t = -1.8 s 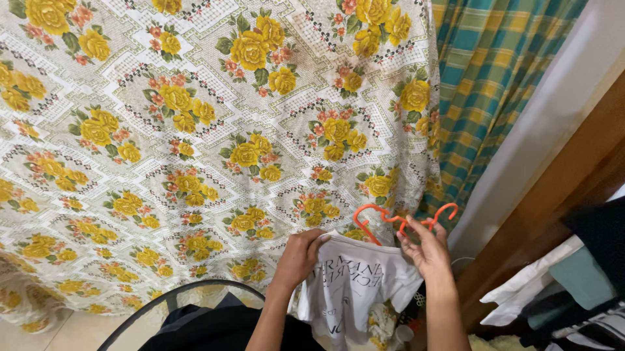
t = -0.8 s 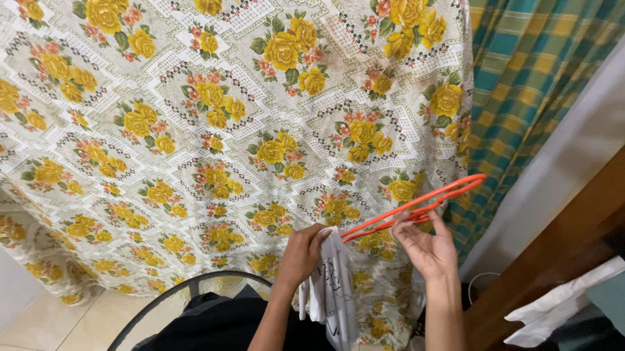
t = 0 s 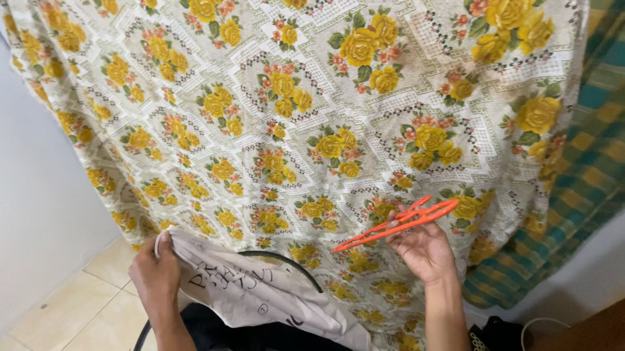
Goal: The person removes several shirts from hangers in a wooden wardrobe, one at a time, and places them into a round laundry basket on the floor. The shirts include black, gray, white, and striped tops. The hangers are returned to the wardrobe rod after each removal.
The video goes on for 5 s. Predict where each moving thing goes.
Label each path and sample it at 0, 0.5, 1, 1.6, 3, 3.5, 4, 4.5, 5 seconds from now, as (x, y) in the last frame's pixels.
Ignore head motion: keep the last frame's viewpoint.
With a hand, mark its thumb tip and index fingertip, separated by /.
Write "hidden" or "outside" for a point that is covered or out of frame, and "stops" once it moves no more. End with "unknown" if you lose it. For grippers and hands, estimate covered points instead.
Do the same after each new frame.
white printed T-shirt: (259, 292) (268, 305) stops
orange plastic hanger: (398, 224) (353, 248) (367, 264) (555, 304) hidden hidden hidden hidden hidden
left hand: (165, 234)/(161, 237) (231, 250)/(227, 247) (356, 230)/(335, 227) (549, 258)/(563, 258) unknown
right hand: (425, 215)/(404, 209) (366, 226)/(358, 219) (374, 260)/(368, 242) outside/(570, 324) unknown

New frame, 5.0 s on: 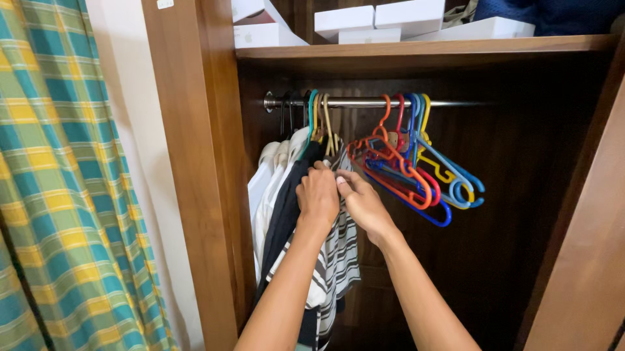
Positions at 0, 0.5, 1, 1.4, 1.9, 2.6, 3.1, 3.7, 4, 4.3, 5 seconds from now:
striped T-shirt: (334, 249) (342, 235) (318, 258) (315, 312) outside outside outside hidden hidden hidden hidden
cream plastic hanger: (330, 138) (337, 130) (315, 150) (328, 193) (345, 346) outside hidden hidden hidden outside outside
left hand: (334, 178)/(322, 173) (338, 171)/(326, 165) (305, 198)/(296, 205) (299, 270)/(286, 273) outside unknown
right hand: (341, 180)/(338, 173) (355, 178)/(350, 174) (338, 175)/(335, 160) (325, 209)/(320, 193) (334, 342)/(324, 332) outside unknown

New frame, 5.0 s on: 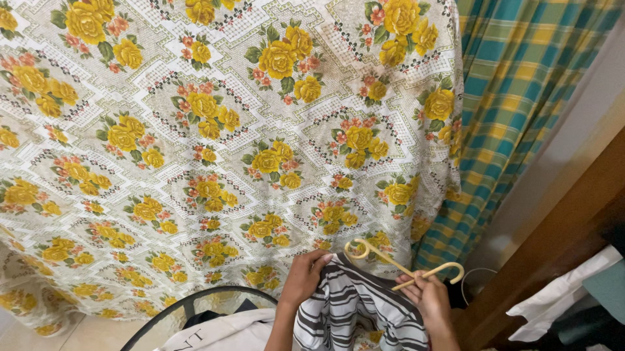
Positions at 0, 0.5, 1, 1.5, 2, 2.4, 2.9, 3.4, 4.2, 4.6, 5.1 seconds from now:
striped T-shirt: (353, 307) (346, 307) (347, 306) (325, 312) (260, 326) outside outside outside hidden hidden hidden
cream plastic hanger: (400, 267) (404, 251) (395, 258) (401, 248) (380, 235) (335, 251) (318, 305) (363, 261) outside outside hidden
left hand: (329, 256)/(329, 255) (339, 255)/(340, 254) (336, 258)/(338, 259) (313, 259)/(313, 258) (208, 271)/(208, 267) (130, 345)/(125, 338) (274, 292)/(268, 281) (362, 269)/(348, 254) outside outside unknown
right hand: (419, 272)/(411, 274) (424, 267)/(415, 267) (419, 268)/(410, 265) (424, 260)/(418, 255) (398, 246)/(390, 240) (357, 252)/(349, 248) (324, 280)/(312, 278) (367, 281)/(370, 264) outside outside unknown

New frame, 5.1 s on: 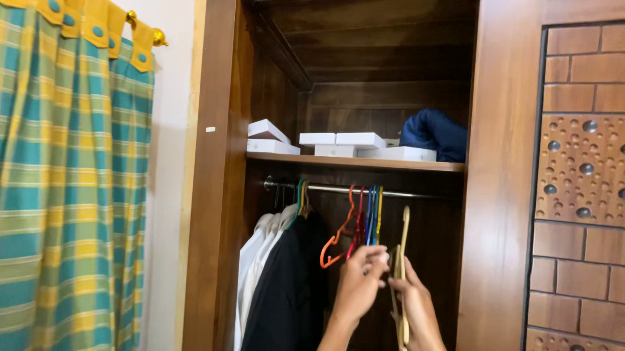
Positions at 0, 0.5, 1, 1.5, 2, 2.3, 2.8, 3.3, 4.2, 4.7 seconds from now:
cream plastic hanger: (401, 278) (388, 227) (378, 223) (390, 247) (390, 247) (390, 247) (390, 247) (390, 247) hidden hidden
black shirt: (288, 288) (288, 288) (288, 288) (288, 288) (300, 278) (303, 281) (301, 287) (311, 339) outside hidden
pale pink hanger: (307, 203) (307, 203) (307, 203) (307, 203) (309, 202) (307, 199) (303, 199) (306, 223) outside outside
left hand: (383, 257)/(384, 249) (369, 214)/(369, 211) (364, 216)/(362, 211) (316, 213)/(309, 207) (310, 225)/(308, 229) (305, 224)/(299, 225) (289, 231)/(285, 229) (288, 282)/(277, 287) outside unknown
right hand: (394, 282)/(403, 258) (379, 225)/(382, 210) (370, 214)/(364, 210) (354, 207)/(356, 197) (304, 213)/(309, 212) (305, 215)/(303, 220) (302, 212)/(312, 207) (303, 235)/(303, 244) outside outside

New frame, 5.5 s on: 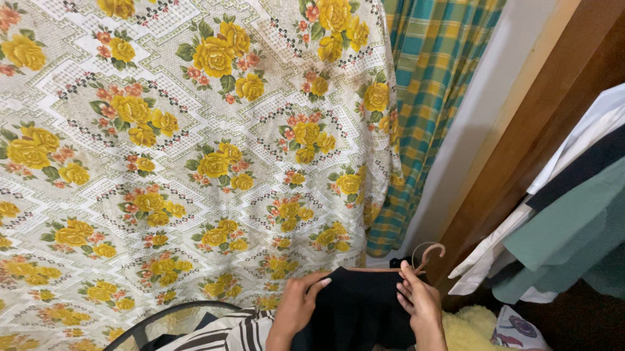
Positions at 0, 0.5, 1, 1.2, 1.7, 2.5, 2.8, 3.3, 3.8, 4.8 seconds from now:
black shirt: (356, 312) (354, 303) (326, 296) (323, 292) (311, 286) outside outside outside outside (274, 310)
pale pink hanger: (402, 270) (407, 269) (398, 267) (391, 260) (352, 277) (240, 324) (225, 343) (222, 350) (223, 348) (411, 264)
left hand: (325, 280)/(329, 271) (332, 270)/(334, 264) (324, 262)/(325, 258) (317, 254)/(316, 250) (285, 239)/(291, 231) outside/(49, 349) outside outside outside (361, 251)/(357, 238)
right hand: (404, 265)/(401, 274) (424, 262)/(413, 275) (419, 262)/(413, 277) (399, 270)/(391, 282) (362, 278)/(358, 292) (262, 315)/(268, 333) (249, 334)/(258, 348) (249, 344)/outside (249, 346)/outside (414, 280)/(419, 261)

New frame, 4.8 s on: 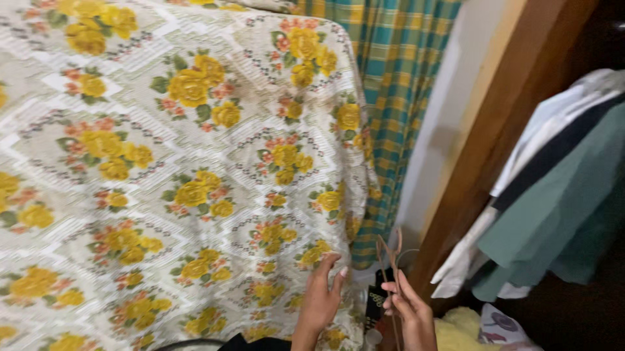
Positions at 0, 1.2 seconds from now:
pale pink hanger: (393, 278) outside
left hand: (342, 270)/(337, 258) outside
right hand: (397, 295)/(400, 275) outside

